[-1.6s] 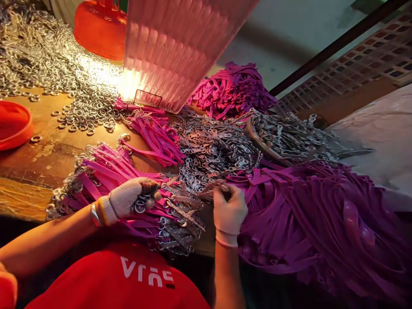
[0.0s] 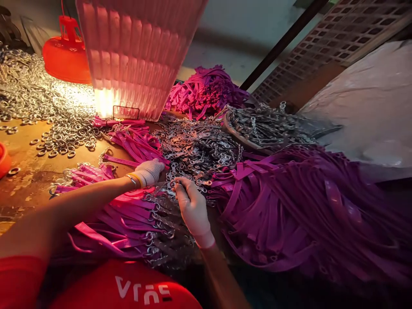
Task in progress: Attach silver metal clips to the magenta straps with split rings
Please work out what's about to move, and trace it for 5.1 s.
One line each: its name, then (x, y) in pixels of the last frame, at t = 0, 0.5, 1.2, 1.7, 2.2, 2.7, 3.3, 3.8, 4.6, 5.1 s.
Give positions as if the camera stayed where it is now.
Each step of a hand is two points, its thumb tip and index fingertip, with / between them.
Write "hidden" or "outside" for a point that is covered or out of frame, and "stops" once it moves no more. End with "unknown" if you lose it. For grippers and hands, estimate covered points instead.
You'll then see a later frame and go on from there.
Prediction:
silver metal clip: (178, 185) (148, 191) (144, 201) hidden hidden hidden hidden hidden hidden hidden
silver metal clip: hidden hidden hidden (172, 198) (159, 189) (149, 194) (163, 188) (162, 190) (153, 188) (153, 190)
magenta strap: (126, 161) (122, 175) (124, 178) hidden hidden hidden hidden hidden hidden hidden
magenta strap: hidden hidden hidden hidden hidden hidden hidden (135, 155) (125, 173) (125, 175)
handful of split rings: hidden hidden hidden (88, 203) (127, 212) hidden hidden hidden hidden hidden
left hand: (160, 177)/(161, 175) (145, 199)/(141, 204) (125, 203)/(128, 208) (107, 184)/(111, 187) (144, 197)/(148, 198) unknown
right hand: (178, 186)/(173, 181) (150, 191)/(147, 189) (147, 207)/(147, 205) (171, 201)/(168, 196) (167, 191)/(162, 186) (150, 200)/(144, 200) (159, 195)/(157, 197) (165, 193)/(160, 185) (143, 199)/(142, 186) (136, 208)/(142, 204)

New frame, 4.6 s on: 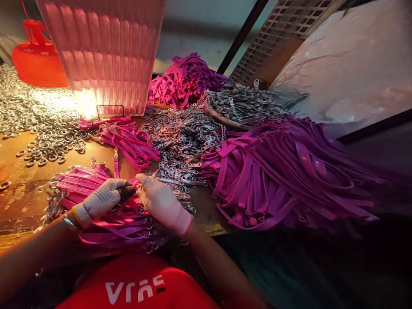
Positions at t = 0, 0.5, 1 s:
silver metal clip: (147, 179) (148, 182) (166, 200)
left hand: (135, 191)/(133, 198) (117, 190)/(117, 187) unknown
right hand: (139, 190)/(136, 178) (133, 199)/(139, 195) (185, 182)/(184, 180)

